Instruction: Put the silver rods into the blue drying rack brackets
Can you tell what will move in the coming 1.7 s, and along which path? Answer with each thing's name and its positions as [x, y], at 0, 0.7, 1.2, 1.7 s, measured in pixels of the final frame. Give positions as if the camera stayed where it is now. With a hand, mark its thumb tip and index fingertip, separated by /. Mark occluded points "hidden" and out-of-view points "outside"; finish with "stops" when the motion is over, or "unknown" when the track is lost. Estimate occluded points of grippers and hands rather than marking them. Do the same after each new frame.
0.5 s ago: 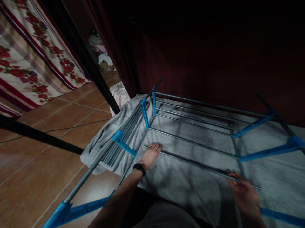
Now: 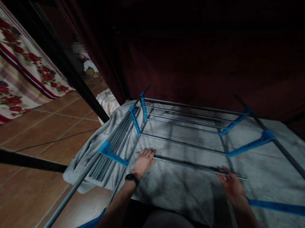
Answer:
silver metal rod: [188, 165] [177, 160] [178, 160] [180, 157]
right hand: [225, 171]/[225, 171] [223, 166]/[225, 171] [221, 165]/[221, 166] [221, 159]/[224, 164]

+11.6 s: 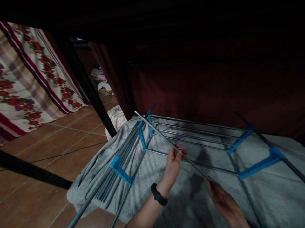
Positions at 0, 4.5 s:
silver metal rod: [171, 144] [188, 172]
left hand: [183, 151]/[181, 148] [151, 155]/[149, 152]

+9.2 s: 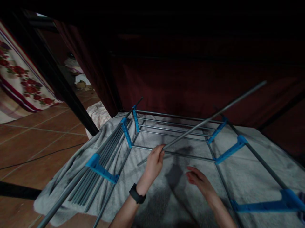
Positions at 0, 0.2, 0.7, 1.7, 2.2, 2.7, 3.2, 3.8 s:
silver metal rod: [194, 128] [186, 147] [171, 164] [180, 170] [180, 170] [179, 171] [174, 167] [174, 166]
left hand: [162, 152]/[167, 147] [155, 158]/[163, 153] [149, 168]/[158, 162] [151, 169]/[158, 165] [152, 171]/[159, 168] [151, 170]/[157, 167] [134, 162]/[135, 159] [132, 161]/[128, 158]
right hand: [188, 173]/[188, 170] [195, 168]/[195, 164] [202, 167]/[203, 167] unknown

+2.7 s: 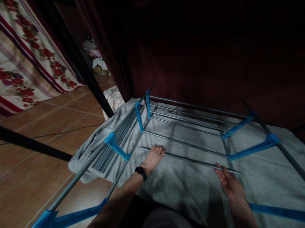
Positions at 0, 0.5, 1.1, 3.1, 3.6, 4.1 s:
silver metal rod: [186, 160] [182, 155] [182, 155] [186, 141] [186, 142] [183, 144]
left hand: [159, 154]/[165, 152] [144, 145]/[145, 143] [142, 144]/[139, 141] [141, 140]/[138, 139] stops
right hand: [222, 169]/[223, 169] [223, 167]/[223, 170] [224, 165]/[224, 167] [249, 140]/[249, 142] [245, 143]/[247, 143] [235, 147]/[238, 148]

